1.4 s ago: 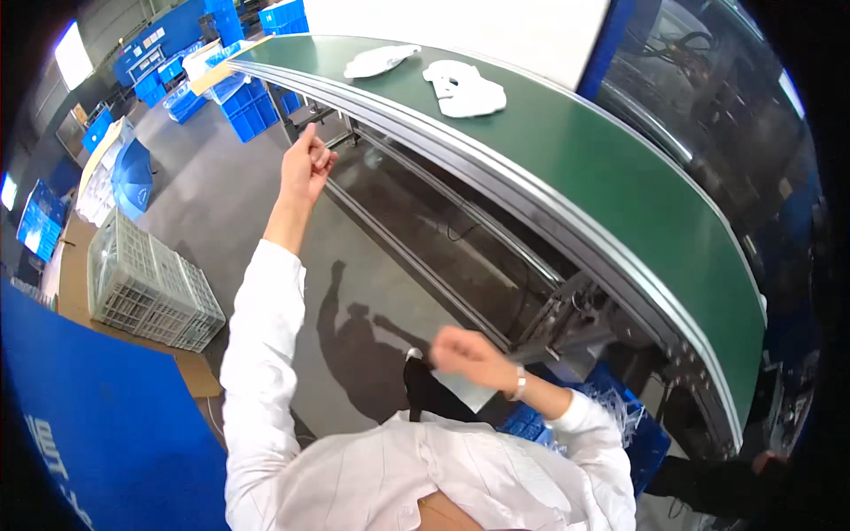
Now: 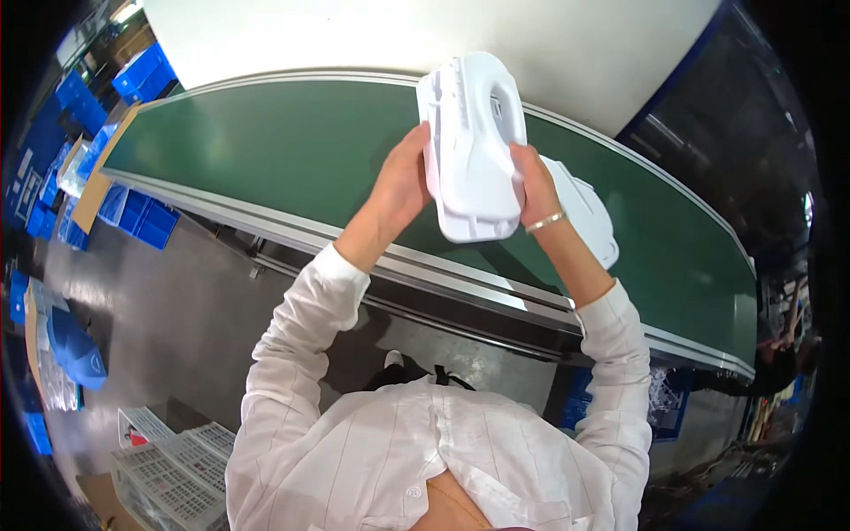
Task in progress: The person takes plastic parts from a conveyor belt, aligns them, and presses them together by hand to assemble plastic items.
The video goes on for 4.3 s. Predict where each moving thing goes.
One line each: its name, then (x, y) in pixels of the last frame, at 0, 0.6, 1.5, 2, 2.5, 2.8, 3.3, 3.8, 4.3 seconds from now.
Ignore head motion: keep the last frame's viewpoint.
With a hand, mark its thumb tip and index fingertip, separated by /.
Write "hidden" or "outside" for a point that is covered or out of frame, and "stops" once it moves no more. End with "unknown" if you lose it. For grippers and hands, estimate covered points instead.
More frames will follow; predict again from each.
white ribbed plastic handle shell: (436, 146) (633, 269) (448, 175) (497, 187) (509, 202) (455, 189) (437, 187) (464, 235) (534, 208)
white ribbed plastic handle shell: (475, 143) (699, 259) (622, 257) stops
white hooked plastic handle cover: (574, 206) (574, 206) (555, 200) (634, 251) (695, 211) (641, 228) (634, 227) stops
white hooked plastic handle cover: (598, 223) (598, 223) (598, 223) (598, 223) (598, 223) (598, 223) (522, 161) (492, 191) (554, 199)
left hand: (424, 125)/(445, 123) (595, 219)/(594, 197) (390, 129)/(429, 136) (441, 123)/(479, 130) (449, 126)/(486, 132) (387, 134)/(427, 130) (368, 141)/(410, 137) (448, 156)/(475, 148) (533, 222)/(513, 162)
right hand: (512, 146)/(504, 148) (698, 275)/(686, 254) (546, 243)/(555, 227) (650, 205)/(617, 210) (657, 195)/(663, 181) (638, 209)/(641, 203) (528, 185)/(530, 171) (543, 192)/(535, 183) (542, 216)/(554, 181)

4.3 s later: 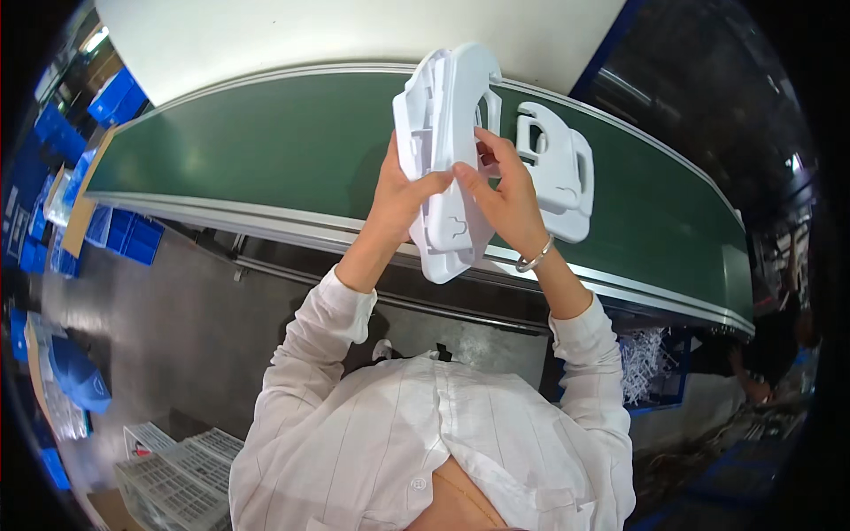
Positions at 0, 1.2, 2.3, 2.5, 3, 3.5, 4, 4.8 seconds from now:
white ribbed plastic handle shell: (420, 153) (450, 174) (518, 224) (523, 226) (520, 230) (515, 225) (512, 227) (507, 226)
white hooked plastic handle cover: (464, 149) (650, 249) (623, 392) (624, 386) (598, 369) (600, 473) (581, 467) (587, 421)
left hand: (447, 175)/(427, 123) (447, 237)/(463, 184) (520, 131)/(542, 139) (527, 137)/(544, 140) (532, 132)/(562, 135) (524, 144)/(540, 151) (525, 149)/(537, 149) (516, 154)/(530, 153)
right hand: (460, 169)/(472, 134) (630, 100)/(616, 103) (547, 251)/(594, 185) (552, 240)/(586, 190) (551, 233)/(587, 182) (537, 248)/(579, 193) (533, 250)/(571, 196) (530, 253)/(562, 199)

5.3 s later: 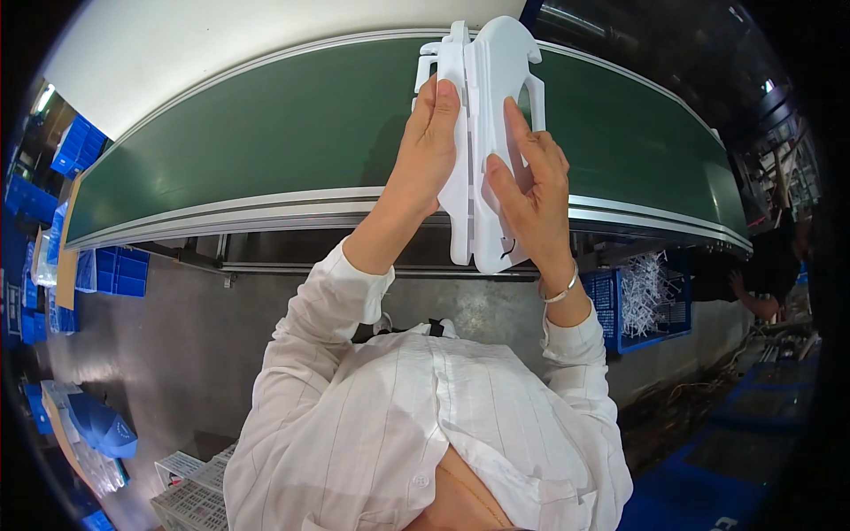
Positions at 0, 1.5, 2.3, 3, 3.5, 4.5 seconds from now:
white ribbed plastic handle shell: (458, 146) (436, 126) (510, 57) (504, 84) (509, 111) (502, 89)
white hooked plastic handle cover: (502, 143) (488, 135) (520, 107) (509, 113) (490, 114) (463, 103)
left hand: (443, 78)/(461, 77) (482, 123)/(482, 90) (469, 154)/(453, 101) (453, 162)/(439, 93) (455, 160)/(449, 107) (452, 140)/(440, 97)
right hand: (486, 169)/(506, 112) (544, 130)/(538, 109) (612, 92)/(587, 39) (604, 106)/(581, 43) (578, 128)/(556, 70) (534, 161)/(531, 122)

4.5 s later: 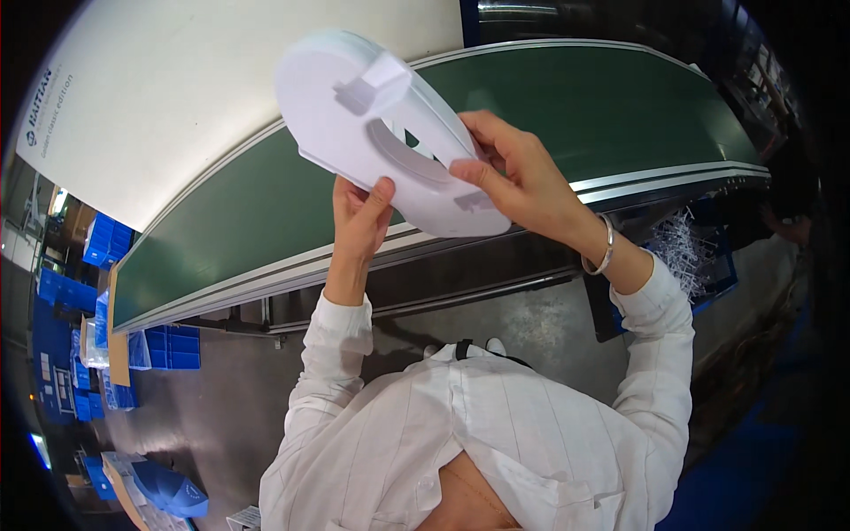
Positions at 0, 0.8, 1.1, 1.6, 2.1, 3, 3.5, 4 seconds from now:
white ribbed plastic handle shell: (414, 117) (377, 103) (396, 96) (515, 119) (649, 162) (730, 342) (761, 286) (763, 270)
white hooked plastic handle cover: (385, 143) (364, 133) (386, 127) (506, 143) (642, 174) (727, 345) (760, 289) (762, 275)
left hand: (388, 177)/(378, 141) (365, 164)/(359, 132) (374, 152)/(379, 125) (514, 80)/(503, 96) (662, 127)/(637, 145) (739, 354)/(728, 361) (773, 288)/(759, 303) (769, 252)/(756, 259)
right hand: (455, 172)/(449, 136) (469, 167)/(463, 135) (492, 166)/(496, 142) (559, 178)/(571, 147) (663, 232)/(684, 210) (725, 372)/(733, 374) (760, 310)/(766, 310) (768, 294)/(772, 288)

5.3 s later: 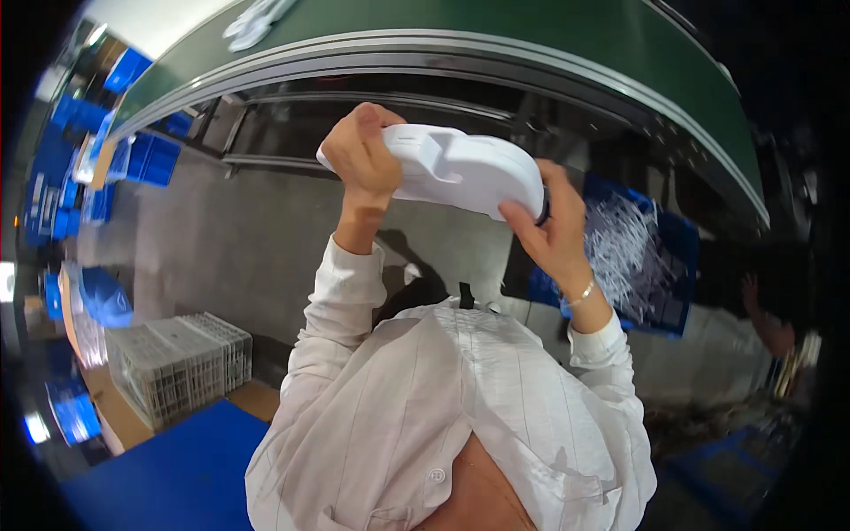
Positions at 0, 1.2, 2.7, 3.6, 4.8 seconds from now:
white ribbed plastic handle shell: (432, 149) outside outside stops
white ribbed plastic handle shell: (266, 21) (266, 21) (243, 18) (255, 35) outside
white hooked plastic handle cover: (250, 19) (250, 19) (254, 17) outside (762, 208)
white hooked plastic handle cover: (433, 173) outside outside stops
left hand: (376, 106)/(400, 128) (307, 4)/outside (250, 19)/(241, 6) (270, 25)/(262, 19) outside
right hand: (499, 207)/(522, 167) (419, 6)/outside outside outside (700, 212)/(689, 188)

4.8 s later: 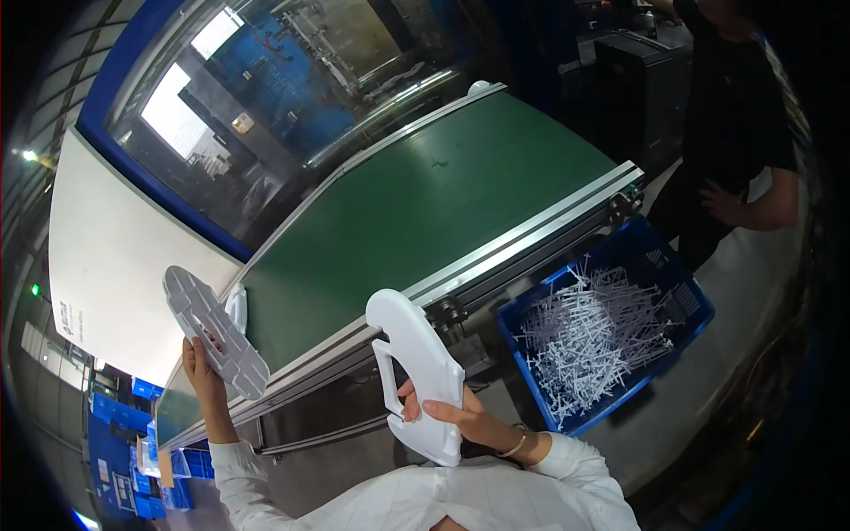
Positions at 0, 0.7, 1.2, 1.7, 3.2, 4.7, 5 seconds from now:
white ribbed plastic handle shell: (216, 332) (238, 320) (244, 318) (242, 321) (246, 325) (175, 366) (211, 402)
white hooked plastic handle cover: (418, 376) (469, 358) (467, 356) hidden (452, 372) (175, 401) (163, 392)
left hand: (193, 339)/(201, 333) (217, 321)/(225, 316) (222, 319)/(228, 311) (221, 322)/(226, 312) (221, 329)/(227, 320) (204, 391)/(198, 368) (264, 409)/(249, 400)
right hand: (424, 408)/(403, 395) (479, 385)/(454, 371) (476, 383)/(451, 371) unknown

